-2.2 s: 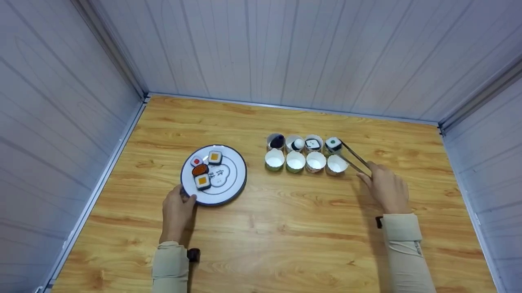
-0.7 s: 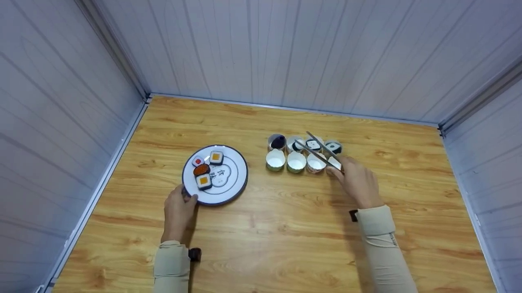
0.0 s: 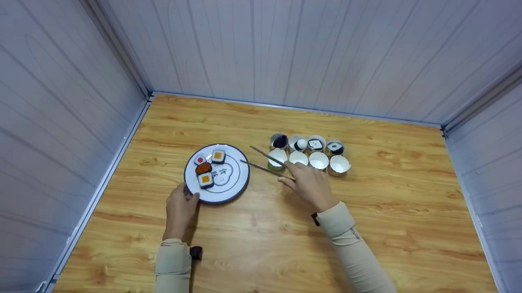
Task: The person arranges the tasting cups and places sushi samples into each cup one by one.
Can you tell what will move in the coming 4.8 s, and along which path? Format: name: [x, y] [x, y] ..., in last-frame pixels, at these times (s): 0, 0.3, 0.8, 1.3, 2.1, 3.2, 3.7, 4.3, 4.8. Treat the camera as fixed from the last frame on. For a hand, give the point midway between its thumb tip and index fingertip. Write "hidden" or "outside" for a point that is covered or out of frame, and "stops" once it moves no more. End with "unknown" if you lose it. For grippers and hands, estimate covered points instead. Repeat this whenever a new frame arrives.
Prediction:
metal tongs: [271, 164] [254, 174] [233, 187] [230, 186] [228, 186] [251, 181] [276, 176] [297, 171] [299, 171]
square sushi with orange center: [206, 180] [206, 180] [206, 180] [206, 180] [206, 179] [229, 170] [253, 161] [275, 156] [277, 155]
right hand: [279, 170] [264, 177] [243, 189] [240, 192] [238, 193] [261, 185] [284, 180] [302, 177] [304, 177]

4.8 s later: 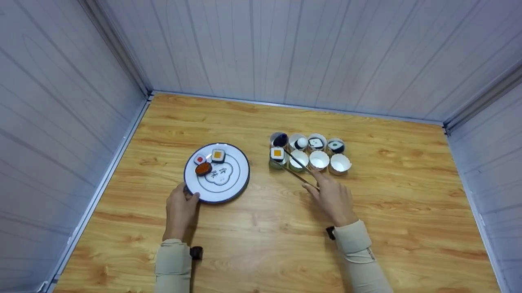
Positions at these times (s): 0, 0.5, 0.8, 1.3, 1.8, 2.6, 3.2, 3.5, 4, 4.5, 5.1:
metal tongs: [299, 170] [301, 171] [302, 171] [277, 166] [249, 164] [236, 161] [239, 162] [252, 161] [281, 164] [310, 165] [324, 174]
square sushi with yellow-orange center: [218, 155] [218, 155] [218, 155] [218, 155] [218, 155] [218, 155] [220, 155] [232, 151] [259, 152] [285, 150] [300, 158]
right hand: [304, 177] [304, 177] [304, 176] [286, 174] [258, 169] [247, 167] [250, 167] [263, 167] [290, 171] [315, 174] [326, 180]

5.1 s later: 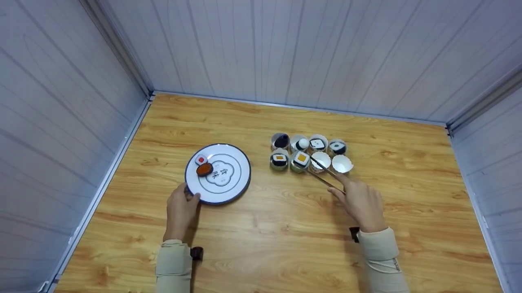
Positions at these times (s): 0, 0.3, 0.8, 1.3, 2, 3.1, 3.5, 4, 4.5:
metal tongs: [325, 175] [325, 175] [325, 172] [287, 172] [233, 175] [226, 176] [237, 177] [267, 178] [304, 172]
oval orange roe sushi: [205, 169] [205, 169] [205, 169] [205, 169] [205, 169] [206, 169] [215, 169] [244, 164] [279, 154]
right hand: [328, 181] [328, 181] [327, 180] [296, 179] [244, 180] [236, 182] [247, 183] [275, 183] [309, 180]

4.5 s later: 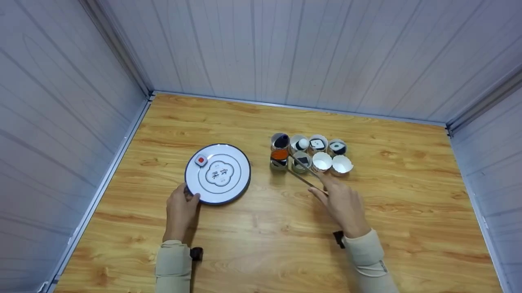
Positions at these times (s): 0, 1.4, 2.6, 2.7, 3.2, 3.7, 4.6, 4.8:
metal tongs: [304, 173] [346, 178] [272, 165] [261, 165] [224, 163] [220, 167] [244, 167] [261, 168]
oval orange roe sushi: [279, 155] [321, 163] stops
small sushi with red center: [201, 160] [201, 160] [201, 160] [201, 160] [201, 160] [202, 161] [223, 157] [240, 156]
right hand: [309, 180] [347, 188] [280, 171] [269, 170] [235, 170] [229, 173] [253, 172] [270, 173]

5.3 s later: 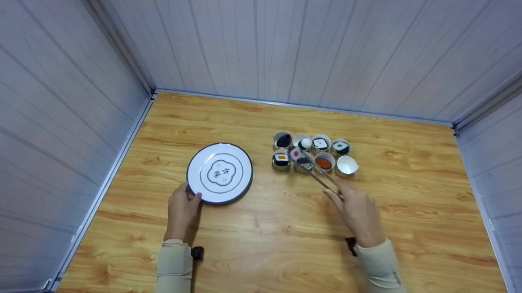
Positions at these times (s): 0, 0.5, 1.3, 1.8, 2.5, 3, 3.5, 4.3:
metal tongs: [319, 173] [366, 183] [365, 184] [364, 181] [328, 179] [288, 172] [253, 178] [242, 183]
small sushi with red center: [295, 154] [348, 162] [349, 165] [341, 168] stops
right hand: [324, 182] [371, 195] [370, 197] [368, 194] [329, 186] [295, 180] [265, 183] [256, 189]

